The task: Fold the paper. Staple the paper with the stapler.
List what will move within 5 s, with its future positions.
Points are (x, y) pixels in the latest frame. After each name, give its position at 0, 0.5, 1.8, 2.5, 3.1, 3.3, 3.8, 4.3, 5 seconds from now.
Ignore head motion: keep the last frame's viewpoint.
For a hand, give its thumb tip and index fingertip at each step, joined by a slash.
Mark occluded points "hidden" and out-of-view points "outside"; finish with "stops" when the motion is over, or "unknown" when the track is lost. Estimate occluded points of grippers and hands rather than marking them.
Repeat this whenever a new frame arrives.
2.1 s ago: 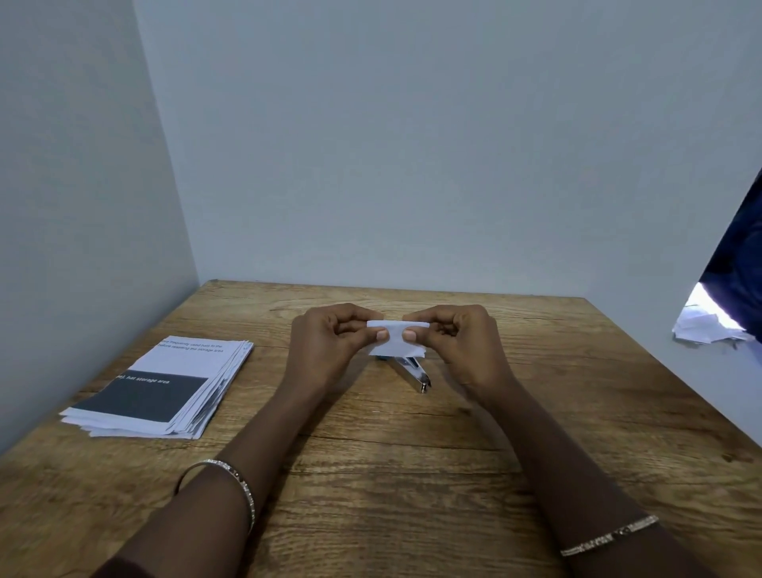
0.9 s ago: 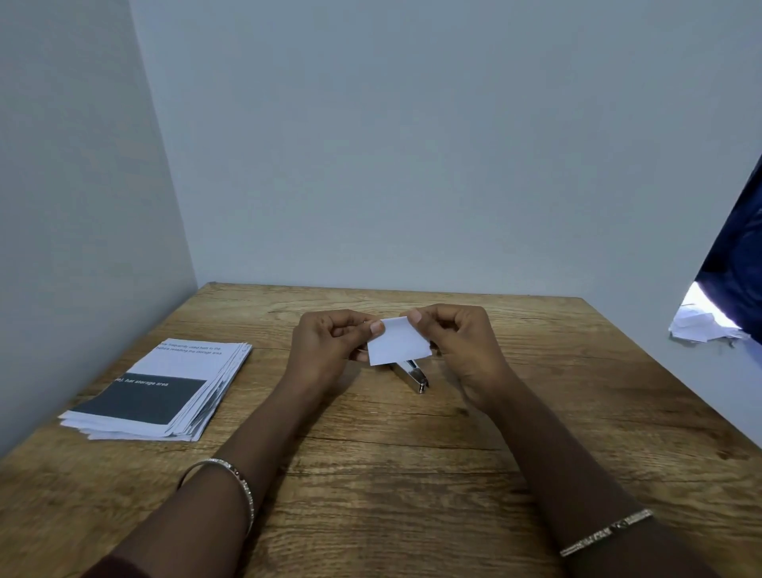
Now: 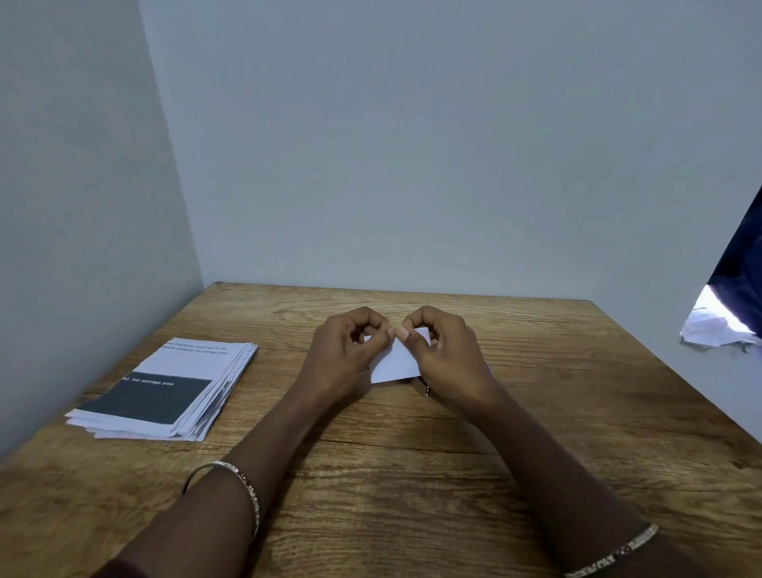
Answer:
small folded white paper: (396, 359) (406, 347) (378, 308) (386, 302) stops
metal stapler with blue tip: (423, 386) (423, 386) (403, 357) (407, 346) (407, 350) (408, 351) (410, 350) (408, 345) (413, 348)
left hand: (390, 327)/(393, 338) (382, 326)/(383, 333) (368, 325)/(361, 330) (375, 317)/(371, 323) (377, 321)/(374, 329) (378, 322)/(376, 331) (379, 321)/(373, 329) (372, 317)/(363, 324) (378, 317)/(368, 324)
right hand: (398, 325)/(399, 333) (421, 316)/(415, 324) (381, 365)/(402, 347) (396, 337)/(388, 328) (396, 341)/(391, 332) (397, 341)/(393, 334) (399, 342)/(391, 338) (401, 340)/(392, 331) (402, 338)/(396, 332)

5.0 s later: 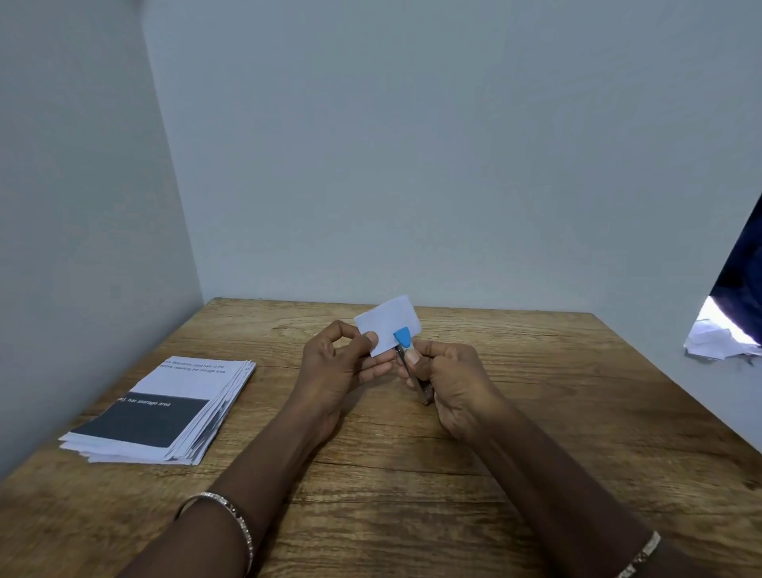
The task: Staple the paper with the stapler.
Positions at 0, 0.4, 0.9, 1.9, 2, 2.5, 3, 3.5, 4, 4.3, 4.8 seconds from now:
small folded white paper: (387, 324) (381, 324) (378, 325) (384, 327) (383, 327) (367, 320) (380, 329) (391, 351) (388, 347) (390, 347) (384, 344)
metal stapler with blue tip: (413, 366) (412, 363) (415, 362) (417, 364) (416, 366) (413, 364) (415, 388) stops
left hand: (378, 334)/(367, 341) (371, 335)/(361, 343) (368, 335)/(358, 343) (374, 336)/(364, 342) (372, 336)/(363, 341) (363, 331)/(345, 319) (379, 343)/(354, 319) (384, 331)/(385, 331) (376, 331)/(390, 332) (378, 333)/(388, 330) (371, 328)/(384, 325)
right hand: (402, 355)/(396, 348) (402, 354)/(392, 348) (407, 353)/(395, 347) (408, 354)/(400, 349) (406, 354)/(399, 349) (409, 371)/(423, 342) (399, 357)/(398, 325) (401, 341)/(400, 337) (407, 339)/(402, 329) (411, 339)/(404, 329) (401, 334)/(407, 334)

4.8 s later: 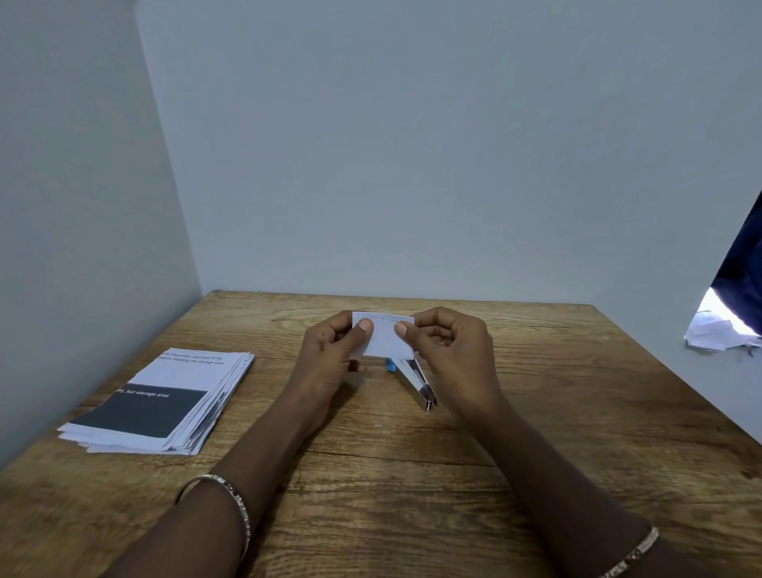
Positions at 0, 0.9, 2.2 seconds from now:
small folded white paper: (382, 335) (388, 311) (362, 385)
left hand: (369, 319)/(382, 316) (373, 323)/(386, 335) (319, 340)/(327, 358)
right hand: (399, 325)/(405, 325) (416, 340)/(404, 335) (419, 381)/(405, 375)

